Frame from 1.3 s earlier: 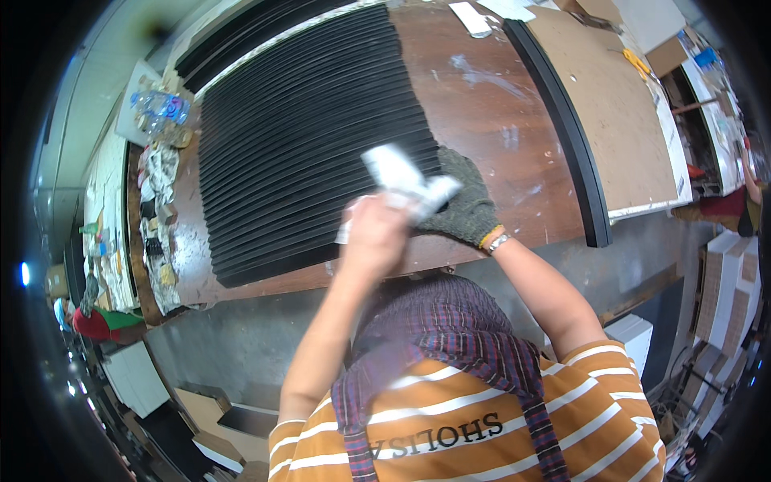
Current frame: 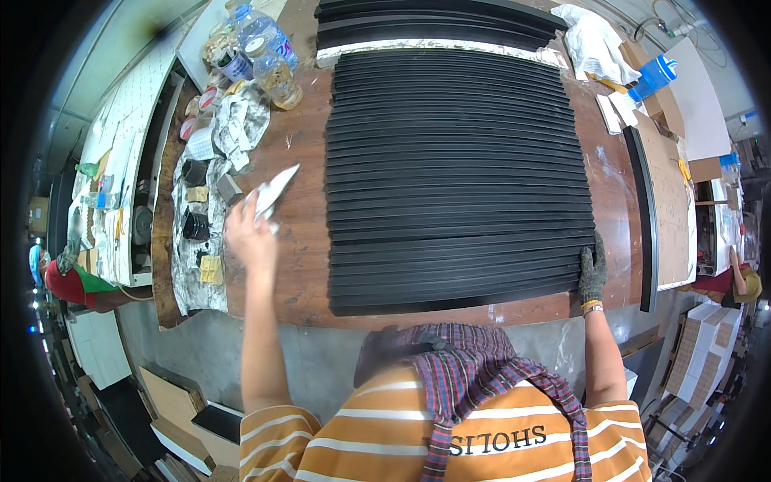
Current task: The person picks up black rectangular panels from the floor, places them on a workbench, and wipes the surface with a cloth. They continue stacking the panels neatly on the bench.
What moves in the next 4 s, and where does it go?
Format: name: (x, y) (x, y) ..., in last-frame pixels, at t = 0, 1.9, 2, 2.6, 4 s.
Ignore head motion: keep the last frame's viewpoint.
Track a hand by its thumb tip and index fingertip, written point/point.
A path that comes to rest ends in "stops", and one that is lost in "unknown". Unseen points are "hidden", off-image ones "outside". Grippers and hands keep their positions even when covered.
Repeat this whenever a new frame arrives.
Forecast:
white wiping cloth: (270, 195) (319, 66) (313, 72) (379, 104) (372, 72)
left hand: (261, 215)/(254, 190) (344, 73)/(347, 65) (332, 68)/(334, 63) (385, 112)/(391, 99) (375, 60)/(363, 64)
right hand: (585, 249)/(594, 232) (529, 91)/(541, 73) (529, 91)/(542, 73) (534, 90)/(544, 72) (532, 73)/(544, 61)

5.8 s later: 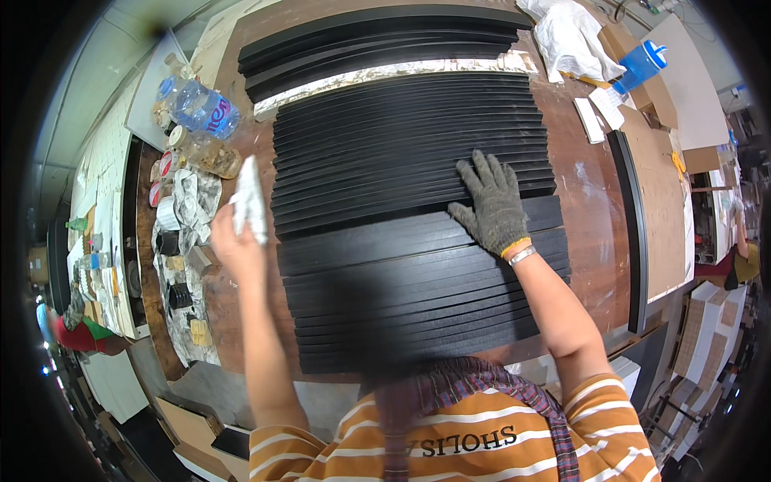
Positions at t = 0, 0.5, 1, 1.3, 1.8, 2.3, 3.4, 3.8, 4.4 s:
white wiping cloth: (248, 202) (245, 241) (465, 287) (411, 276) (310, 273) (236, 335) (248, 277) (257, 338) (397, 200)
left hand: (252, 222)/(242, 203) (244, 261)/(240, 244) (448, 300)/(463, 291) (389, 289)/(401, 279) (305, 302)/(297, 285) (247, 334)/(237, 321) (243, 312)/(232, 297) (245, 350)/(237, 339) (302, 253)/(302, 229)
right hand: (454, 201)/(468, 157) (460, 230)/(474, 180) (458, 246)/(470, 200) (455, 260)/(464, 215) (448, 334)/(453, 282) (456, 348)/(459, 289) (454, 344)/(455, 289) (456, 347)/(458, 288) (401, 245)/(403, 213)

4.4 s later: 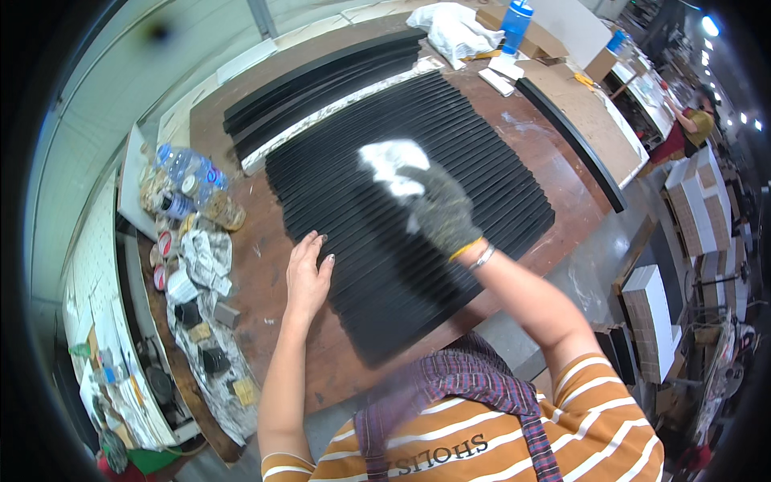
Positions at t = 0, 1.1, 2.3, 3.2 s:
white wiping cloth: (393, 165) (382, 105) (510, 121) (482, 91)
small white rectangular block: (496, 82) (496, 82) (510, 85) (480, 54)
left hand: (327, 257)/(321, 236) (303, 170)/(296, 147) unknown
right hand: (409, 198)/(400, 172) (403, 115)/(385, 107) (528, 115)/(528, 105) (484, 98)/(482, 83)

